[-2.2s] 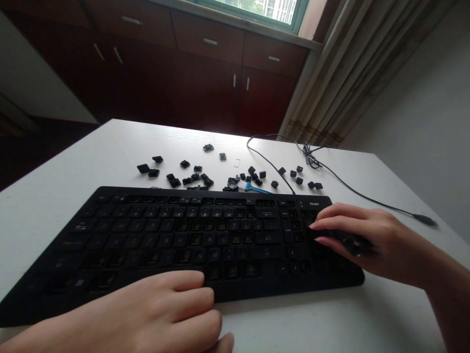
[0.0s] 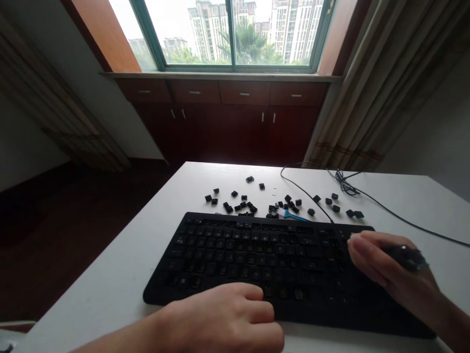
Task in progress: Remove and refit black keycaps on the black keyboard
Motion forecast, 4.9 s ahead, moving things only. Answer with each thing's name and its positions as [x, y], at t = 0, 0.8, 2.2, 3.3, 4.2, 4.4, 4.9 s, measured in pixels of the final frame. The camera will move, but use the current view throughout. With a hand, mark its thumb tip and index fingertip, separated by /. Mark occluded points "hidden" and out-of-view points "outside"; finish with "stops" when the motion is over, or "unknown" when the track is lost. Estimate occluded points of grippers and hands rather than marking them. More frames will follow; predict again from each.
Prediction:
black-handled keycap puller tool: [405, 258] [396, 258] [397, 263] stops
left hand: outside [233, 205]/[238, 197] [234, 212]/[243, 201] [250, 205]/[255, 197] [244, 208]/[254, 201] [242, 209]/[255, 199] [234, 200]/[249, 190]
right hand: [361, 241]/[387, 281] [349, 244]/[372, 276] [346, 248]/[374, 278] [346, 247]/[375, 280] stops

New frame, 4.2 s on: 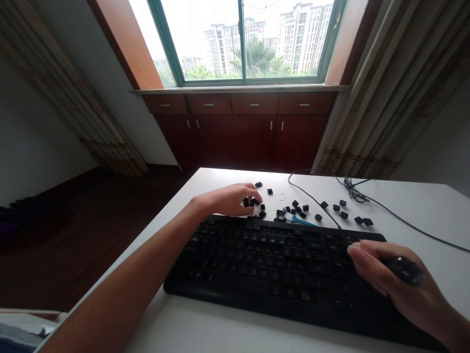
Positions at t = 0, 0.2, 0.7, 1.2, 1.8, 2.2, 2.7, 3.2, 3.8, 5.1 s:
black-handled keycap puller tool: [403, 269] [403, 269] [404, 269] [404, 270] [404, 270] [404, 270] [404, 270] [404, 270] [403, 270] [381, 266]
black keycap: hidden hidden hidden hidden hidden hidden [259, 203] [260, 206] hidden [334, 250]
left hand: [253, 211]/[263, 205] [251, 212]/[263, 202] [244, 203]/[258, 194] [246, 201]/[252, 196] [254, 199]/[257, 198] [259, 206]/[262, 199] [258, 205]/[262, 200] [261, 210]/[261, 206] [264, 198]/[264, 196] [332, 253]/[336, 252]
right hand: [350, 250]/[383, 285] [350, 250]/[383, 284] [350, 251]/[385, 287] [351, 251]/[383, 285] [350, 252]/[383, 285] [351, 252]/[384, 286] [349, 251]/[383, 287] [351, 253]/[384, 287] [349, 253]/[383, 286] [337, 263]/[330, 248]

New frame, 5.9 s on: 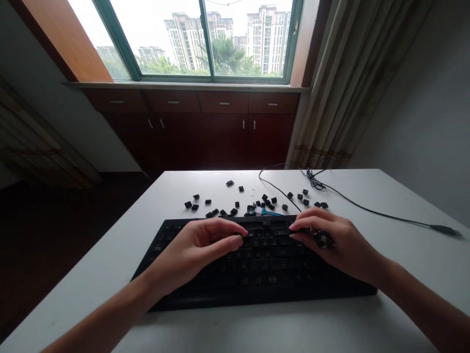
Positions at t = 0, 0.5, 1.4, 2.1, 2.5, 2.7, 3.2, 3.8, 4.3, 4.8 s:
black-handled keycap puller tool: [322, 238] [340, 245] [352, 272] [354, 279] [388, 243] [365, 267] [363, 304] [368, 304] [365, 307] [388, 237]
black keycap: [291, 230] [304, 246] [316, 265] [316, 273] [312, 271] [312, 271] [317, 275] [318, 273] [314, 275] [309, 276]
left hand: [239, 243]/[246, 234] [253, 301]/[276, 292] [258, 298]/[280, 288] [258, 297]/[280, 289] [259, 297]/[279, 289] [259, 298]/[281, 291] [260, 303]/[280, 295] stops
right hand: [300, 238]/[292, 230] [318, 252]/[304, 248] [329, 274]/[315, 264] [333, 281]/[317, 274] [349, 244]/[373, 267] [328, 271]/[330, 267] [338, 287]/[320, 280] [346, 287]/[326, 279] [342, 288]/[324, 283] [364, 223]/[405, 274]

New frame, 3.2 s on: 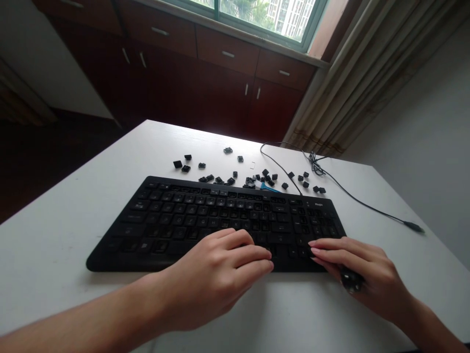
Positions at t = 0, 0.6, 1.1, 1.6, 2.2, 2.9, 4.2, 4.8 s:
black-handled keycap puller tool: [350, 279] [353, 279] [351, 282] [422, 228] [401, 240] [338, 228] [219, 230] [171, 268]
black keycap: hidden hidden hidden hidden hidden [208, 170] [179, 210] [150, 241]
left hand: [256, 272]/[278, 267] [254, 273]/[274, 268] [254, 274]/[274, 268] [255, 273]/[277, 266] [255, 272]/[279, 266] [204, 179]/[217, 163] [164, 177]/[193, 171] [167, 166]/[175, 169]
right hand: [327, 263]/[314, 256] [333, 263]/[318, 256] [329, 264]/[316, 259] [399, 210]/[425, 263] [356, 218]/[378, 264] [295, 222]/[316, 244] [193, 227]/[175, 221] [167, 251]/[142, 250]

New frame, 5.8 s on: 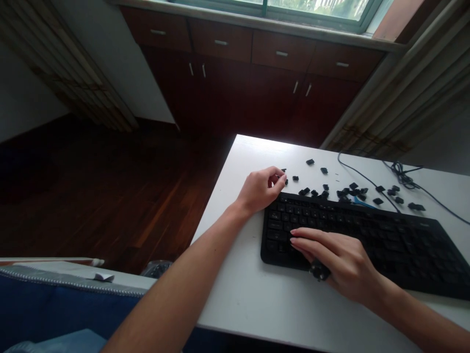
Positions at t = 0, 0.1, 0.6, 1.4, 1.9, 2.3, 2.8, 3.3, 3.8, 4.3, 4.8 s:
black-handled keycap puller tool: [319, 269] [324, 268] [321, 268] [320, 235] [348, 169] [385, 157] [386, 160] [361, 165] [373, 166] [365, 167] [362, 163]
black keycap: [282, 176] [282, 176] [282, 176] [282, 176] [282, 176] [282, 176] [280, 175] [319, 172] [353, 168] [352, 170] [294, 167]
left hand: [286, 179]/[286, 181] [286, 177]/[286, 181] [285, 178]/[285, 180] [285, 175]/[282, 177] [281, 171]/[277, 172] [285, 178]/[277, 170] [287, 179]/[273, 177] [323, 176]/[309, 174] [353, 174]/[346, 171] [360, 172]/[347, 173] [306, 171]/[299, 171]
right hand: [312, 251]/[296, 243] [312, 250]/[297, 242] [314, 252]/[294, 243] [294, 222]/[317, 254] [321, 168]/[336, 187] [363, 160]/[372, 174] [369, 160]/[374, 174] [351, 171]/[340, 166] [363, 174]/[353, 176] [357, 176]/[360, 183] [355, 171]/[359, 177]

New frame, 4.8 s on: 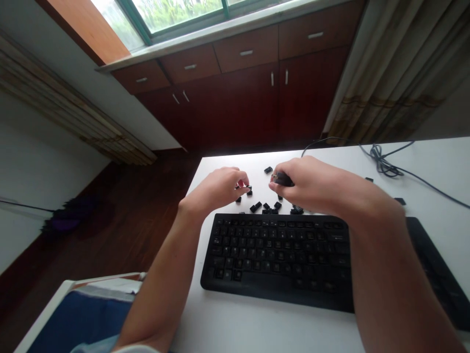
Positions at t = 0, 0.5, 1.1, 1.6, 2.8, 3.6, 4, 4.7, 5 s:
black-handled keycap puller tool: [283, 178] [284, 173] [278, 177] [312, 173] [279, 293] [290, 312] [289, 311] [280, 284] [285, 290]
black keycap: [249, 191] [266, 178] [251, 191] hidden [247, 194] stops
left hand: [250, 188]/[248, 187] [266, 184]/[263, 182] [248, 192]/[247, 191] [251, 193]/[251, 186] [240, 277]/[244, 257] stops
right hand: [274, 190]/[281, 195] [273, 183]/[270, 183] [269, 186]/[263, 184] [289, 176]/[283, 168] [271, 277]/[276, 250] [281, 288]/[277, 267] [281, 287]/[277, 266] [271, 268]/[271, 245] [278, 274]/[275, 251]

